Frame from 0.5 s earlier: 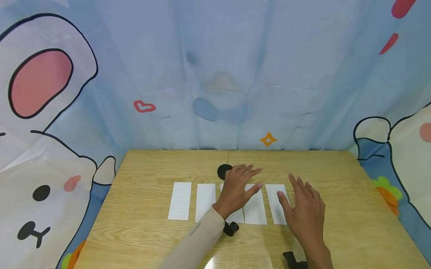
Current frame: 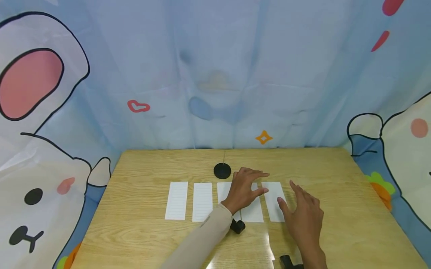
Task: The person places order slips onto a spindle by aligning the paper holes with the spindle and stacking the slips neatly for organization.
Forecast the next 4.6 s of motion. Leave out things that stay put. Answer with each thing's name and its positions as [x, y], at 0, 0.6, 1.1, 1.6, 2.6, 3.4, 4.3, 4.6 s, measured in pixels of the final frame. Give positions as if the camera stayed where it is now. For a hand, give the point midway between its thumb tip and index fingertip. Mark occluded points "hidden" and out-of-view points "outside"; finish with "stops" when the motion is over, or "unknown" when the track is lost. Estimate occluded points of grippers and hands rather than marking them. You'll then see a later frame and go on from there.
white lined paper slip: [275, 202] [275, 202] [275, 202] [275, 202] [278, 199] [274, 197] [265, 190] [261, 186]
left hand: [279, 181] [281, 182] [283, 183] [283, 184] [283, 187] [277, 184] [271, 177] [267, 176]
right hand: [294, 189] [293, 199] [294, 207] [293, 209] [296, 207] [297, 202] [295, 192] [295, 185]

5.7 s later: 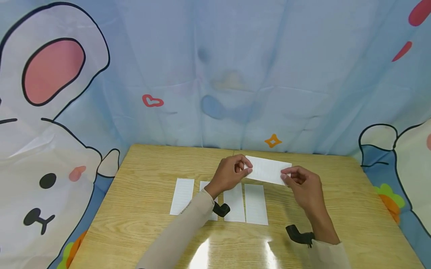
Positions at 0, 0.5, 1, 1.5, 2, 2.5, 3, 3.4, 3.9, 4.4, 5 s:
white lined paper slip: [267, 170] [260, 164] [254, 158] [249, 154] [247, 148] [246, 148] [246, 150] [244, 155] [243, 158] [242, 161] [241, 165]
left hand: [262, 168] [257, 162] [252, 157] [248, 153] [244, 146] [244, 146] [243, 146] [242, 152] [242, 154] [241, 158] [241, 161]
right hand: [291, 173] [285, 165] [279, 159] [274, 155] [271, 148] [270, 149] [268, 152] [267, 156] [267, 158] [265, 161] [264, 165]

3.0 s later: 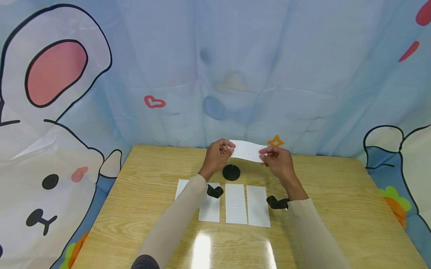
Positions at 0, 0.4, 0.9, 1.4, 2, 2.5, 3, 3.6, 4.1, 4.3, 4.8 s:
white lined paper slip: [248, 151] [246, 156] [245, 159] [244, 163] [243, 166] [242, 169] stops
left hand: [245, 147] [244, 153] [244, 156] [243, 159] [243, 163] [242, 165] stops
right hand: [270, 153] [270, 157] [269, 160] [267, 163] [266, 167] [265, 169] stops

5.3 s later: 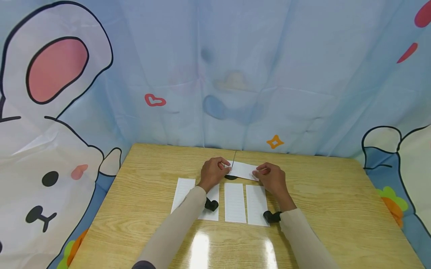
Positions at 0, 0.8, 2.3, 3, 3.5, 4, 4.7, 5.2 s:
left hand: [242, 166] [249, 172] [266, 179] [269, 181] [269, 184] [269, 187] [270, 190] [271, 191]
right hand: [266, 170] [270, 170] [275, 191] [274, 201] [273, 209] [274, 213] stops

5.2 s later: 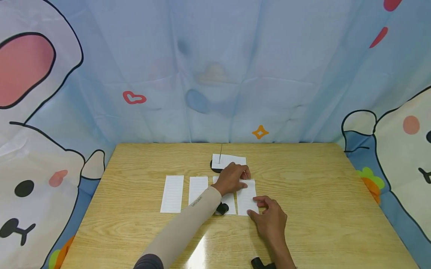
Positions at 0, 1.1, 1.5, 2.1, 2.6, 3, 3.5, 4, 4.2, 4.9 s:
white lined paper slip: [246, 197] [246, 196] [246, 196] [247, 195] [249, 192] [251, 189] [255, 184] [254, 179] [253, 177] [247, 172]
left hand: [259, 181] [257, 182] [259, 183] [260, 181] [260, 177] [257, 175] [254, 173] [251, 172] [249, 172] [243, 168]
right hand: [262, 203] [262, 203] [262, 203] [262, 203] [260, 205] [268, 200] [278, 189] [280, 181] [279, 179] [272, 171]

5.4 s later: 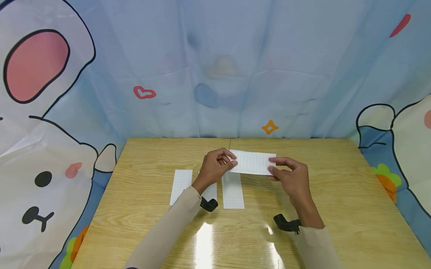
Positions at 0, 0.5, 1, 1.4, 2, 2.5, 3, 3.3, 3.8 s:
white lined paper slip: [252, 163] [249, 157] [247, 150] [245, 144] [243, 137] [243, 137] [242, 135] [241, 137] [242, 140]
left hand: [248, 160] [245, 156] [242, 150] [241, 145] [239, 138] [240, 136] [239, 134] [239, 135] [240, 138]
right hand: [279, 163] [276, 156] [273, 148] [272, 143] [269, 137] [269, 137] [268, 135] [267, 137] [267, 140]

